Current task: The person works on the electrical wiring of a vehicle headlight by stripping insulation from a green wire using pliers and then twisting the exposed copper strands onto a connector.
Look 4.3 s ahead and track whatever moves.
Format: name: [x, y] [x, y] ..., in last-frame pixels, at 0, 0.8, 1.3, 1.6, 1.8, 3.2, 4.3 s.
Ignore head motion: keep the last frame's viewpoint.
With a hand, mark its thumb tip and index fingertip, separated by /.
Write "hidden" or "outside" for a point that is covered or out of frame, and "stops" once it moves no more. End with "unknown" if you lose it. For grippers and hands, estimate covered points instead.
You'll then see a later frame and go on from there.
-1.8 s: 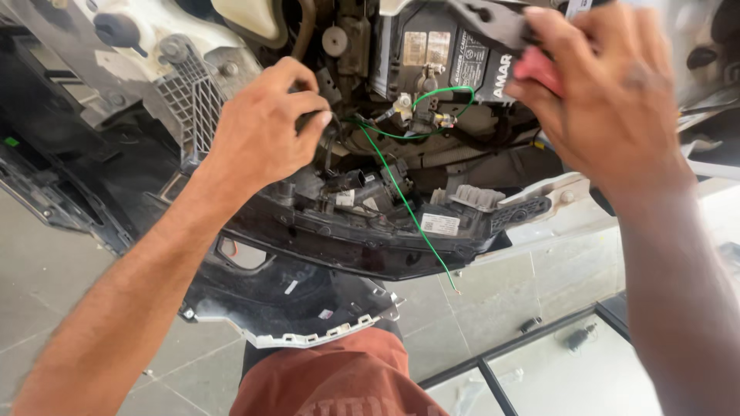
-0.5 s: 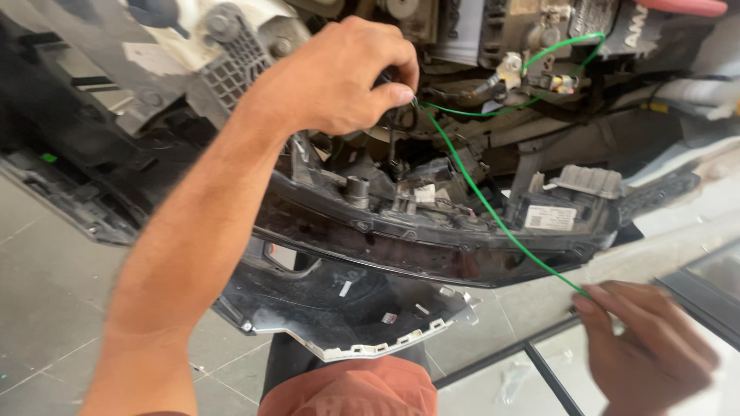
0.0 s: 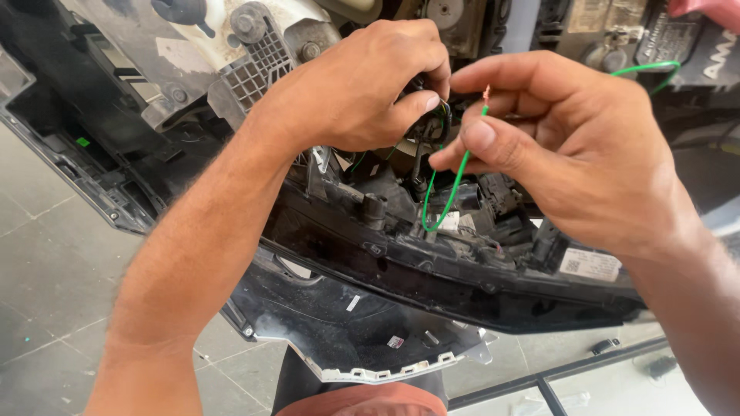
green wire with stripped end: [432, 228] [426, 202] [443, 202] [475, 207] [481, 215] [451, 216] [443, 215]
black headlight connector: [421, 90] [422, 106] [416, 83] [424, 90] [428, 87] [410, 69] [415, 112]
left hand: [427, 104]/[432, 92] [466, 151]/[471, 120] [466, 108]/[453, 91] [467, 118]/[455, 98] [478, 95]/[454, 85] [458, 89]/[449, 85] [435, 130]/[449, 109]
right hand: [486, 138]/[476, 93] [456, 157]/[508, 99] [473, 131]/[465, 115] [507, 129]/[498, 123] [520, 135]/[508, 129] [489, 120]/[481, 117] [469, 138]/[465, 120]

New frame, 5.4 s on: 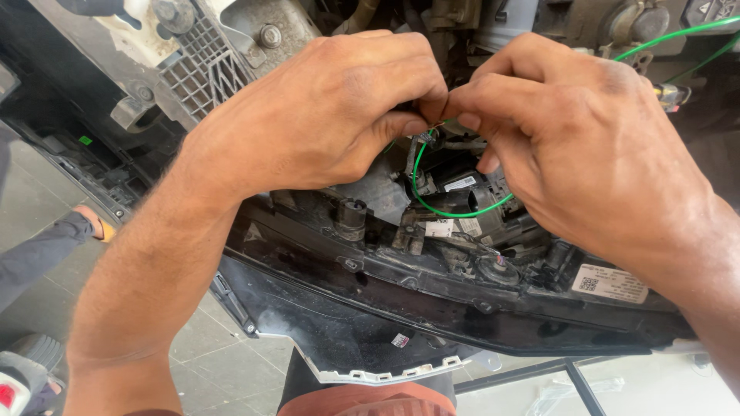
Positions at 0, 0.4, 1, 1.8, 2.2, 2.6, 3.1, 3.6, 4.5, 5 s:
black headlight connector: hidden hidden hidden [399, 120] [394, 107] [381, 127] [393, 109] [394, 105] [398, 98] [403, 93]
left hand: [423, 128]/[416, 111] [425, 123]/[422, 108] [423, 118]/[427, 111] [438, 123]/[419, 111] [420, 116]/[421, 100] [414, 122]/[425, 106] [421, 134]/[427, 116] [408, 123]/[419, 107] [434, 119]/[422, 100] [432, 110]/[430, 83]
right hand: [484, 121]/[461, 114] [460, 125]/[453, 122] [461, 134]/[460, 120] [460, 139]/[466, 114] [458, 132]/[469, 108] [457, 129]/[469, 105] [463, 126]/[474, 106] [466, 128]/[468, 106] [461, 123]/[470, 105] [465, 117]/[474, 98]

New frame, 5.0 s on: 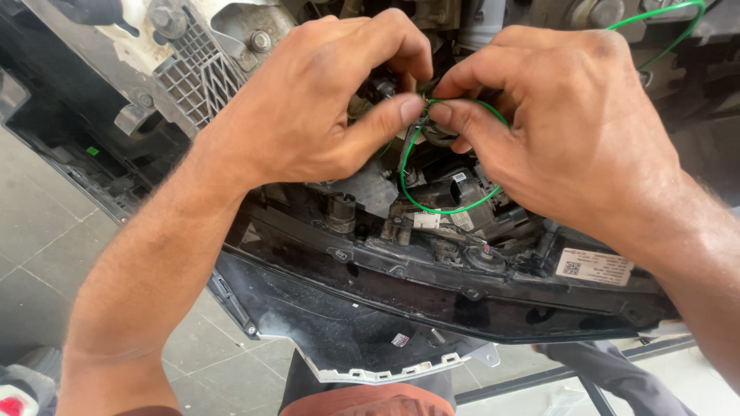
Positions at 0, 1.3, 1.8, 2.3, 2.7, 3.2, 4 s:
green wire with stripped end: [437, 211] [440, 203] [455, 172] [472, 150] [459, 141] [456, 140] [449, 125]
black headlight connector: [382, 88] [378, 94] [364, 155] [364, 120] [352, 115] [354, 134] [334, 115]
left hand: [410, 103]/[407, 77] [416, 114]/[412, 94] [391, 153]/[372, 153] [379, 136]/[372, 112] [374, 126]/[363, 101] [380, 143]/[373, 120] [368, 120]/[361, 88]
right hand: [444, 110]/[452, 92] [436, 121]/[440, 102] unknown

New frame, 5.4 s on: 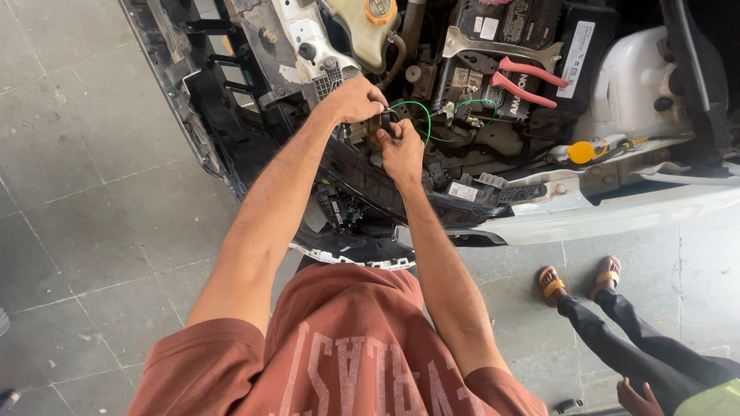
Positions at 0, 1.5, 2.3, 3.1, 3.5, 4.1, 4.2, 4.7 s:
green wire with stripped end: [428, 118] [440, 126] hidden [457, 138] [445, 133] [454, 140] [455, 141] [447, 132]
roll of black electrical tape: [388, 122] [385, 123] [395, 113] [398, 113] [386, 123] [407, 110] [405, 111] [379, 131]
left hand: [385, 110]/[390, 105] [379, 113]/[380, 111] [380, 122]/[387, 115] [388, 133]/[395, 123] [383, 126]/[385, 117] [390, 120]/[393, 117] [390, 123]/[391, 118] [383, 121]/[381, 114]
right hand: [380, 130]/[393, 139] [392, 122]/[391, 107] [399, 121]/[398, 98] [404, 115]/[414, 105] [392, 137]/[393, 113] [410, 108]/[410, 105] [408, 105]/[410, 103] [387, 124]/[386, 114]

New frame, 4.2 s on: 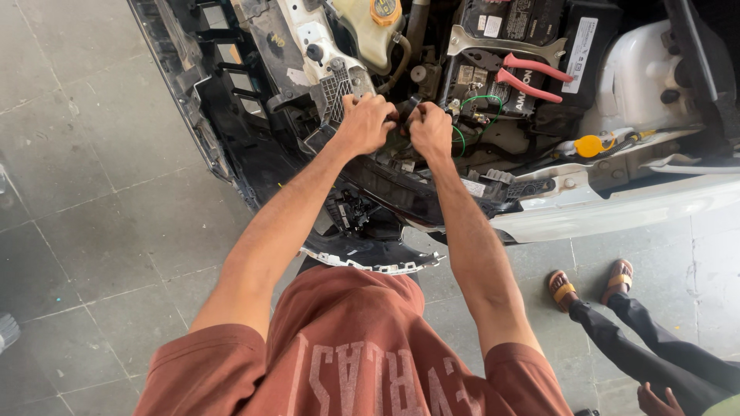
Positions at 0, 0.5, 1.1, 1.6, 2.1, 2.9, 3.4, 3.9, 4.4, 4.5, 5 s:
green wire with stripped end: [461, 139] [452, 130] [457, 130] [454, 123] [455, 116] [456, 120] [435, 93] [447, 85] [439, 80] [440, 80] [454, 83]
roll of black electrical tape: [410, 111] [385, 131] [391, 130] [388, 129] [392, 128] hidden hidden hidden hidden hidden [489, 200]
left hand: [395, 123]/[397, 117] [388, 121]/[386, 113] [389, 116]/[391, 116] [395, 106]/[397, 99] [390, 122]/[396, 112] [401, 125]/[398, 111] [389, 114]/[386, 113] [414, 99]/[401, 108] [415, 102]/[408, 116] [419, 106]/[414, 119] [429, 95]/[417, 102]
right hand: [413, 104]/[415, 102] [393, 123]/[391, 114] [399, 124]/[397, 118] [398, 121]/[397, 112] [398, 118]/[396, 112] [400, 116]/[399, 109] [382, 120]/[397, 129] [402, 78]/[390, 124] [391, 97]/[405, 128] [395, 102]/[411, 136] [509, 183]/[465, 185]

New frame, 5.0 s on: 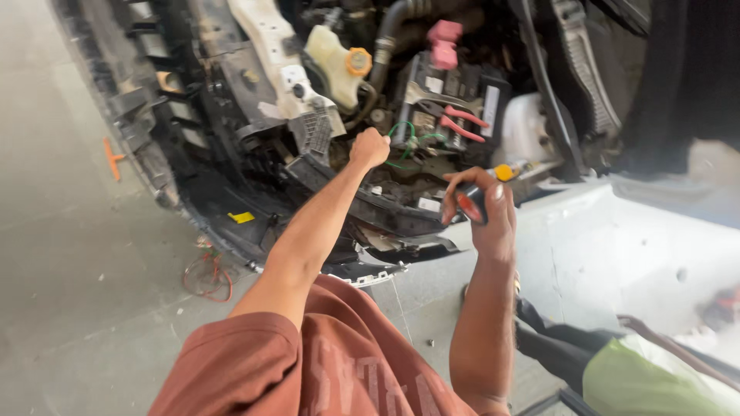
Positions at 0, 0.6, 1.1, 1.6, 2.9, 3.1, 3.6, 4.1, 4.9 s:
green wire with stripped end: [406, 126] [397, 137] [394, 139] [400, 141] [412, 149] [410, 149] [409, 147] stops
black headlight connector: hidden [352, 152] hidden hidden [392, 183] [391, 187] [393, 188] [401, 176] hidden
roll of black electrical tape: [471, 206] [469, 221] [452, 191] [468, 195] [431, 193] [428, 187] [425, 187] [422, 179] hidden
left hand: [387, 134]/[375, 139] [356, 152]/[355, 146] [352, 160]/[351, 166] [372, 150]/[370, 162] [382, 193]/[389, 188] [383, 193]/[384, 187] [381, 194]/[383, 187] [378, 189]/[384, 186] [378, 187]/[384, 189]
right hand: [488, 192]/[448, 197] [476, 217]/[469, 217] [453, 185]/[450, 181] [472, 185]/[465, 179] [422, 203]/[418, 187] [417, 196]/[411, 183] [414, 192]/[408, 182] [410, 190]/[409, 183] [408, 198]/[404, 185]

